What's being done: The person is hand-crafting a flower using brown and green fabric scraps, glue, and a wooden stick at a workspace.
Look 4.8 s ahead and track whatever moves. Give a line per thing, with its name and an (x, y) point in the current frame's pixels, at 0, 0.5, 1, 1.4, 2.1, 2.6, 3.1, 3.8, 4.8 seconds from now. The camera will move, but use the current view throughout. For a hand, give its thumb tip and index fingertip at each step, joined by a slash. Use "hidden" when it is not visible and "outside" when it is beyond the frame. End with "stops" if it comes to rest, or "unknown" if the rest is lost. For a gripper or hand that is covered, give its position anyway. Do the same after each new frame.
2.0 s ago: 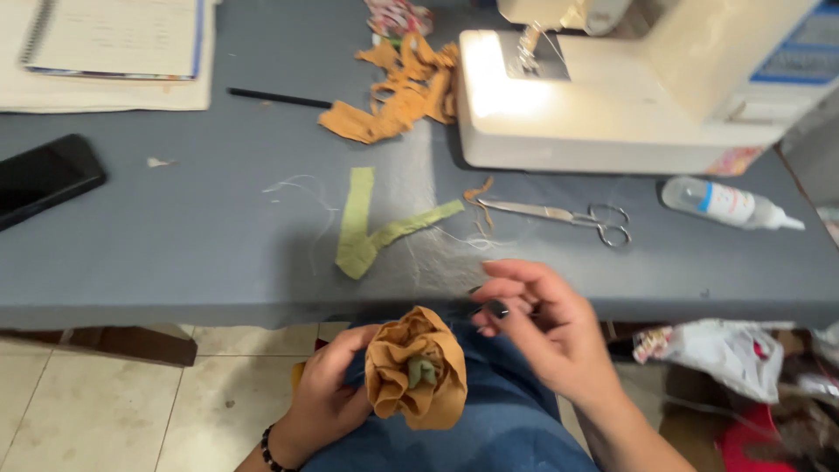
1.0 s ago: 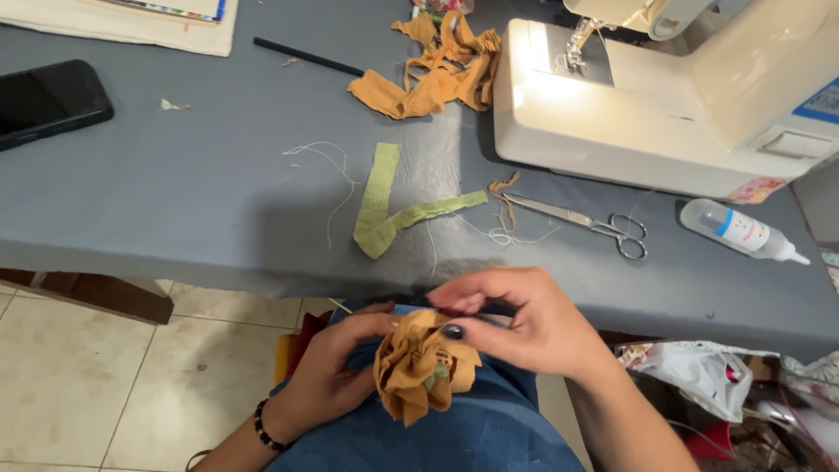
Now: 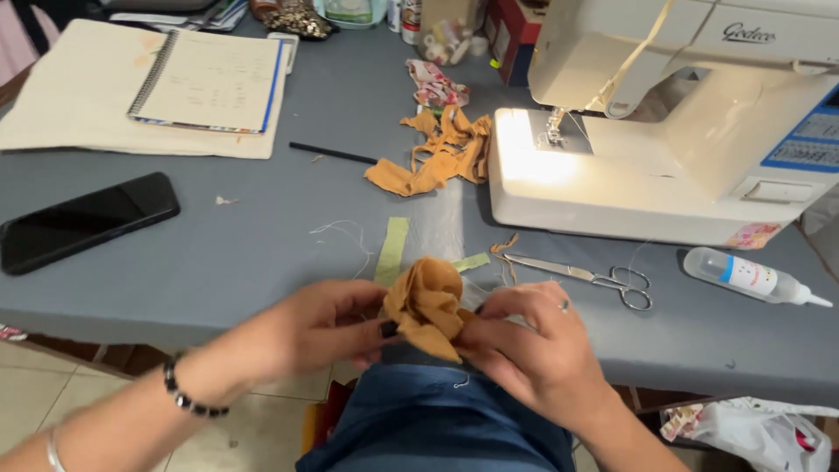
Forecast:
brown fabric flower on wooden stick: (426, 308) (444, 273) (436, 278) (434, 279) (437, 273) (440, 274) (441, 274) (447, 276) (440, 279)
metal scissors: (586, 275) (586, 275) (586, 275) (586, 275) (536, 265) (585, 281) (596, 247) (486, 319) (474, 295)
left hand: (392, 331)/(406, 331) (458, 309)/(432, 281) (411, 290)/(412, 289) (416, 299)/(418, 290) (430, 299)/(433, 301) (425, 305)/(436, 299) (436, 303)/(441, 297) (431, 308)/(443, 304) (418, 299)/(427, 283)
right hand: (474, 344)/(467, 330) (467, 307)/(465, 305) (466, 312)/(461, 311) (463, 293)/(457, 288) (567, 280)/(544, 253) (596, 262)/(599, 263) (587, 248)/(603, 243) (493, 326)/(486, 303) (472, 305)/(471, 302)

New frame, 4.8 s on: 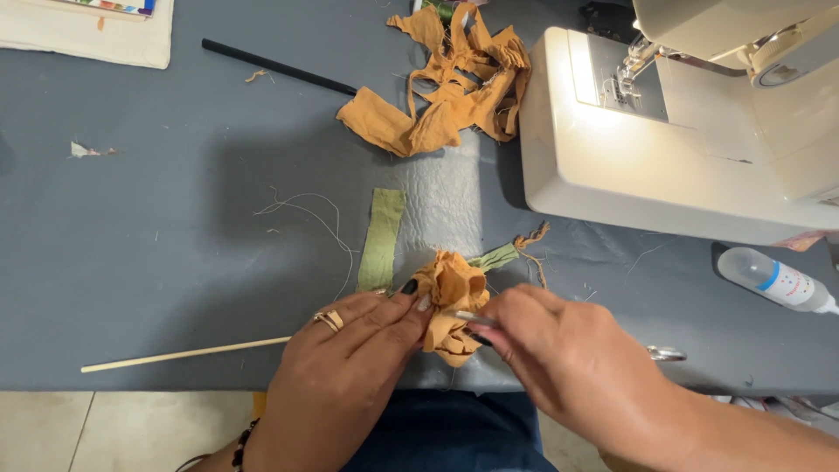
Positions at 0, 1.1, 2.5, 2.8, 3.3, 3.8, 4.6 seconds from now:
brown fabric flower on wooden stick: (450, 304) (450, 309) outside outside outside outside outside
metal scissors: (492, 323) (470, 333) (659, 285) stops
left hand: (417, 333)/(430, 310) (415, 339)/(419, 319) outside/(379, 423) outside/(385, 467) outside/(416, 458) outside/(430, 426) outside/(377, 413)
right hand: (489, 338)/(487, 332) (505, 333)/(482, 330) outside outside/(478, 417) outside/(476, 434) (477, 465)/(459, 448) outside/(456, 456)

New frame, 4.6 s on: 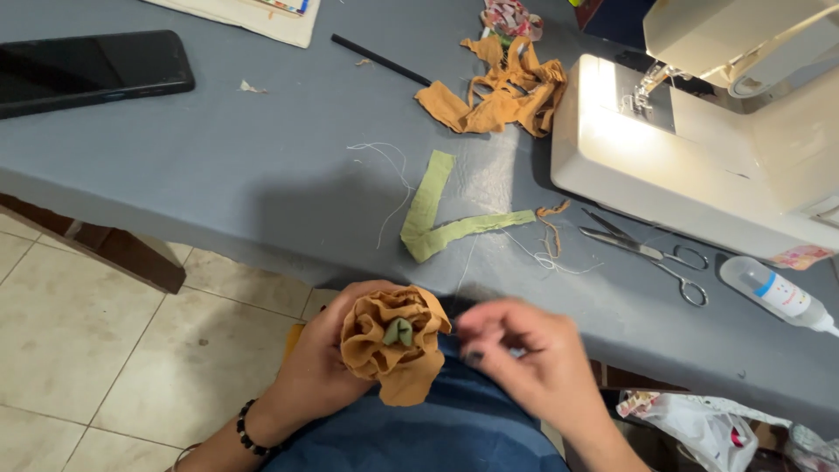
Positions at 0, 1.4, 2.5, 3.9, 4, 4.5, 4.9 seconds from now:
brown fabric flower on wooden stick: (395, 341) (399, 318) (421, 334) (381, 341) (384, 346) (379, 358) (373, 335)
left hand: (404, 358)/(397, 292) (405, 349)/(408, 285) (413, 361)/(417, 300) (367, 340)/(372, 299) (369, 343)/(375, 303) (367, 349)/(371, 312) (361, 340)/(355, 289)
right hand: (466, 340)/(454, 325) (443, 356)/(428, 347) (460, 401)/(453, 348) (427, 321)/(404, 298) (426, 315)/(407, 300) (439, 316)/(421, 305) (439, 324)/(436, 307)

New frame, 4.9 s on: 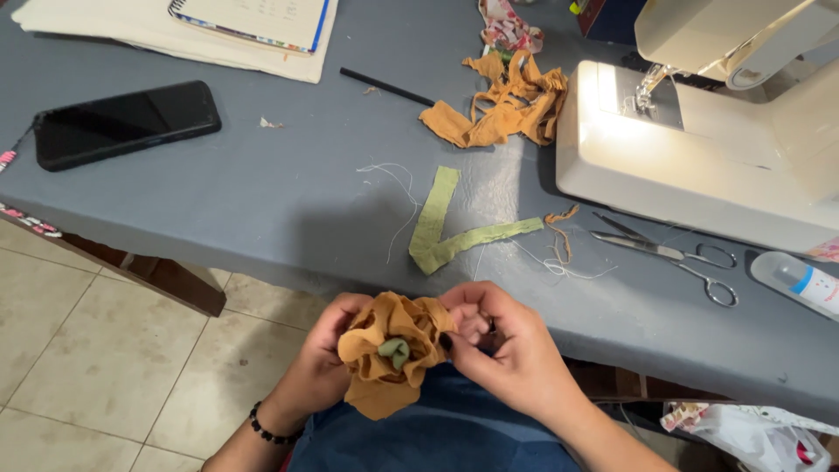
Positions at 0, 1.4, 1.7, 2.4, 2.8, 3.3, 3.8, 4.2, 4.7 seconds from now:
brown fabric flower on wooden stick: (392, 351) (294, 31) (398, 24) (393, 4) (458, 3) outside outside outside outside
left hand: (382, 356)/(375, 308) (297, 91)/outside (392, 85)/outside (399, 66)/(398, 18) (393, 148)/(415, 98) (453, 98)/(460, 65) (511, 41)/(521, 18) (497, 70)/(505, 53) (374, 73)/(391, 63)
right hand: (454, 339)/(450, 322) (442, 144)/(467, 2) (529, 41)/outside (409, 202)/(406, 190) (448, 185)/(431, 186) (454, 144)/(447, 139) (495, 84)/(497, 89) (483, 104)/(491, 112) (589, 55)/(576, 42)

